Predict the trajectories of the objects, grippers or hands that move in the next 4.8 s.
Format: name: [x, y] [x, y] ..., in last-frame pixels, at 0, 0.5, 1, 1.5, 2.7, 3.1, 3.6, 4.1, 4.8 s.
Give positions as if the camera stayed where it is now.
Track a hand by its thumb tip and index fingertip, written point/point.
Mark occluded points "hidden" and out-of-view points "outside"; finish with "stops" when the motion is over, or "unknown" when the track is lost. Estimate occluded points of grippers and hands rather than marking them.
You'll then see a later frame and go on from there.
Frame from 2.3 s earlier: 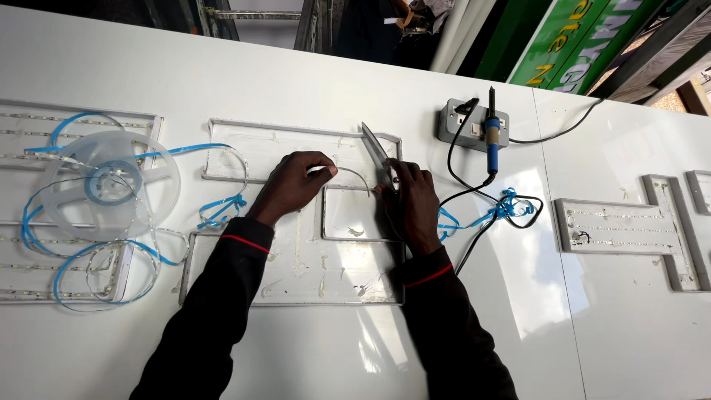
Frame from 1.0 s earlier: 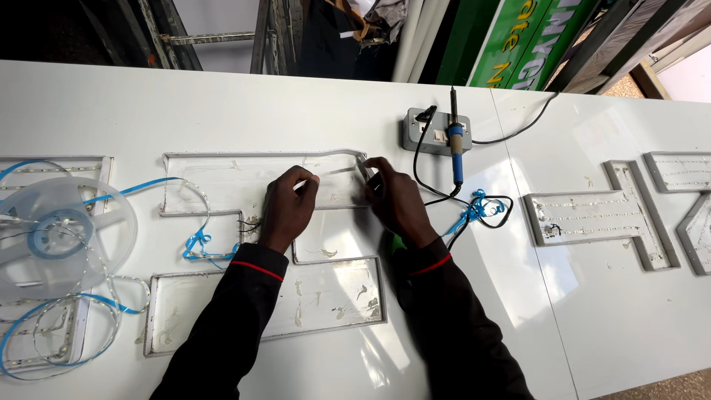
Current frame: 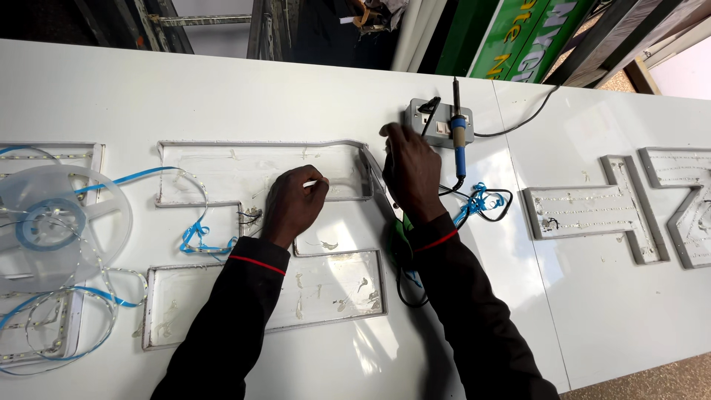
LED strip with blue backing: [331, 181] [324, 154] [324, 167] [333, 179] [325, 179] [328, 186] [326, 189] [325, 188] [303, 187]
left hand: [324, 182]/[324, 187] [307, 165]/[309, 172] [311, 170]/[315, 178] [322, 181]/[320, 186] [304, 181]/[314, 176] [298, 185]/[308, 191] [297, 190]/[303, 194] [295, 190]/[307, 190] [271, 196]/[278, 199]
right hand: [389, 150]/[384, 137] [345, 195]/[337, 190] [337, 182]/[339, 178] [358, 161]/[364, 162] [369, 180]/[365, 185] [366, 186]/[366, 194] [367, 189]/[366, 196] [369, 198]/[367, 202] [351, 200]/[349, 206]

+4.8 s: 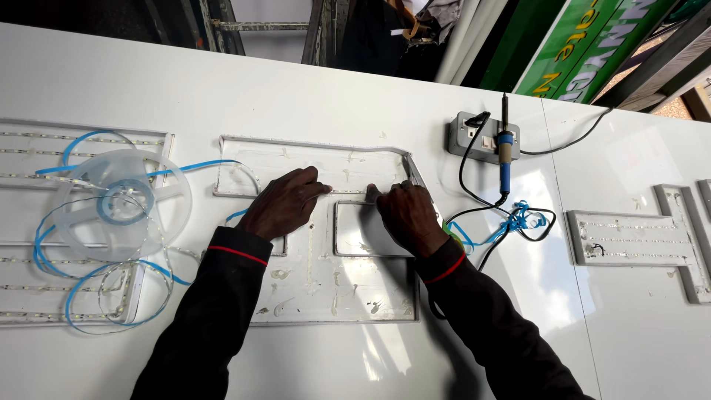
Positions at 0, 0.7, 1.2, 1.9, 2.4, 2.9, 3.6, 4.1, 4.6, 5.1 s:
LED strip with blue backing: [344, 191] [328, 193] [319, 189] [318, 180] [326, 186] [325, 189] [323, 193] [326, 192] [332, 194] [325, 195]
left hand: [314, 196]/[320, 200] [314, 197]/[314, 199] [311, 191]/[310, 191] [309, 182]/[309, 186] [312, 185]/[315, 182] [309, 188]/[314, 188] [310, 196]/[312, 195] [316, 202]/[317, 199] [329, 203]/[325, 201] [321, 190]/[319, 191]
right hand: [389, 208]/[387, 213] [362, 201]/[343, 199] [334, 209]/[332, 203] [338, 197]/[336, 196] [403, 124]/[419, 94] [361, 196]/[344, 198] [370, 199]/[354, 185] [358, 203]/[333, 197] [357, 206]/[331, 202] [336, 220]/[329, 209]

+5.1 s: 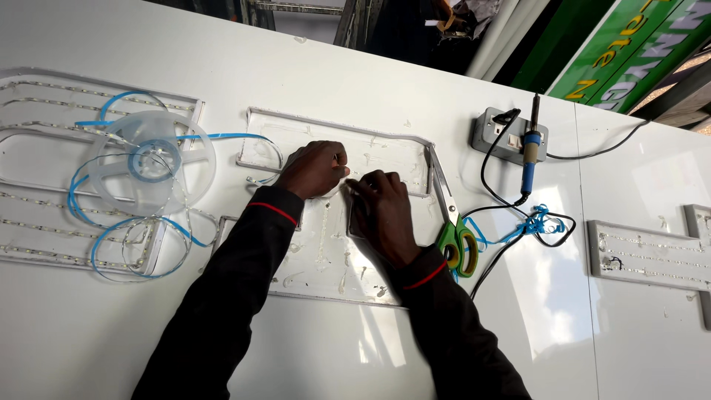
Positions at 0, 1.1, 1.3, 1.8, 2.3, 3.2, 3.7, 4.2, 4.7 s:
LED strip with blue backing: [347, 176] [321, 229] [318, 236] [320, 252] [322, 270] [335, 249] [338, 245] [339, 248] [342, 251]
left hand: [343, 170]/[341, 171] [349, 183]/[343, 169] [346, 199]/[342, 174] [342, 206]/[339, 190] [334, 240]/[332, 242] [337, 241]/[331, 242] [338, 239]/[335, 242] [336, 239]/[342, 230] [335, 240]/[344, 233]
right hand: [355, 201]/[349, 189] [335, 243]/[335, 238] [339, 245]/[335, 242] [344, 269]/[339, 264] [327, 285]/[330, 285] [342, 265]/[347, 249] [346, 255]/[345, 243] [356, 251]/[351, 242] [356, 248]/[356, 243]

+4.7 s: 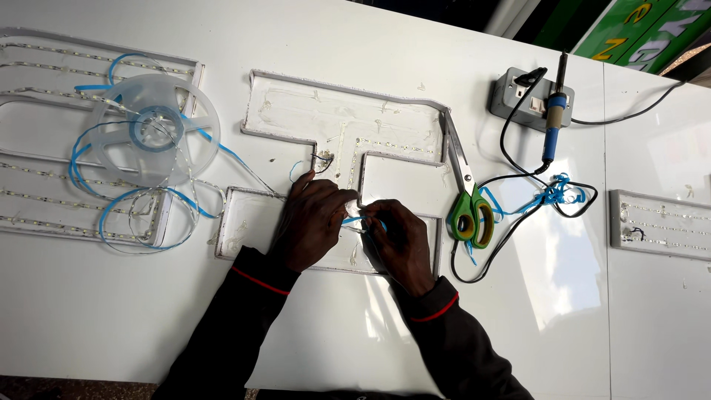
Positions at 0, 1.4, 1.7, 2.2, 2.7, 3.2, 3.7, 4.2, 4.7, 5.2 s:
LED strip with blue backing: [352, 221] [351, 227] [347, 225] [341, 230] [348, 227] [353, 220] [354, 216] [356, 222] [321, 241] [373, 231]
tangle of blue backing tape: hidden [370, 236] [358, 241] [344, 248] [342, 247] [356, 230] [357, 230] [382, 243] [441, 222] [447, 222]
left hand: [344, 211]/[354, 203] [339, 235]/[341, 219] [337, 223]/[344, 211] [351, 206]/[343, 211] [343, 214]/[340, 221] [340, 220]/[339, 222] [342, 216]/[345, 200] [342, 219]/[341, 216] [363, 255]/[362, 254] [390, 251]/[390, 250]
right hand: [367, 218]/[367, 213] [375, 240]/[372, 234] [354, 227]/[368, 221] [351, 238]/[340, 241] [366, 236]/[362, 228] [365, 219]/[369, 223] [365, 224]/[369, 218] [401, 257]/[397, 244] [478, 204]/[475, 189] [410, 231]/[409, 219]

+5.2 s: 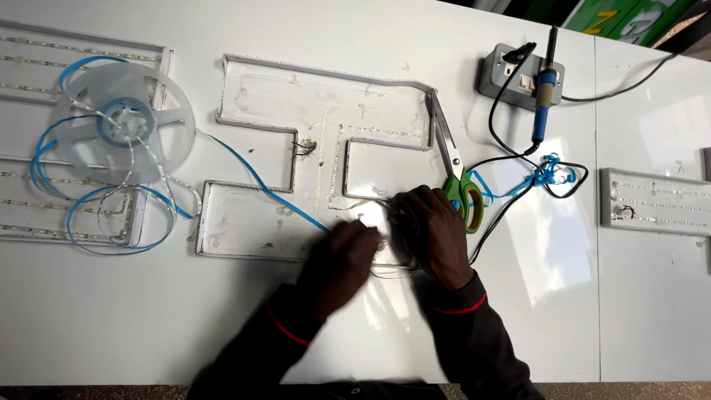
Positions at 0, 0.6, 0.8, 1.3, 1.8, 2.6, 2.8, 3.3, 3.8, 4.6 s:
LED strip with blue backing: [361, 222] [354, 215] [355, 212] [353, 213] [353, 208] [353, 209] [370, 212] [364, 228] [359, 216] [349, 211]
left hand: [378, 243]/[378, 241] [339, 207]/[340, 212] [335, 208]/[339, 211] [328, 211]/[335, 201] [323, 202]/[336, 199] [333, 200]/[340, 197] [381, 219]/[382, 206] [366, 216]/[362, 228] [350, 221]/[348, 221] [333, 207]/[330, 207]
right hand: [399, 221]/[398, 209] [374, 228]/[378, 216] [382, 213]/[391, 218] [387, 222]/[381, 217] [465, 210]/[462, 218] [412, 202]/[409, 196] [393, 210]/[392, 189] [365, 229]/[370, 186] [382, 212]/[375, 198] [377, 217]/[375, 209]

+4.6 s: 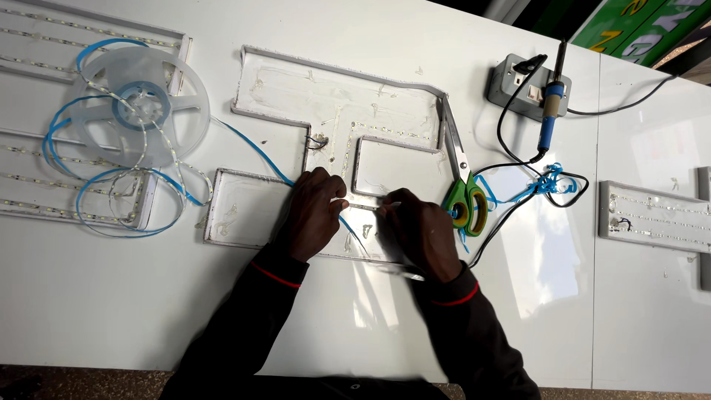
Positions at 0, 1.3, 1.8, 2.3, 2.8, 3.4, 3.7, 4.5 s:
LED strip with blue backing: [359, 206] [364, 207] [363, 211] [425, 241] [421, 241] [364, 217] [414, 260] [413, 262]
left hand: [343, 201]/[340, 201] [383, 243]/[407, 210] [408, 225]/[434, 202] [411, 220]/[444, 208] [417, 216]/[437, 196] [416, 235]/[437, 209] [406, 233]/[430, 208] [431, 268]/[425, 245]
right hand: [387, 214]/[385, 206] [423, 223]/[424, 212] [441, 224]/[438, 210] [441, 223]/[432, 221] [426, 238]/[423, 229] [419, 248]/[415, 242] [431, 240]/[422, 224] [452, 253]/[441, 250]

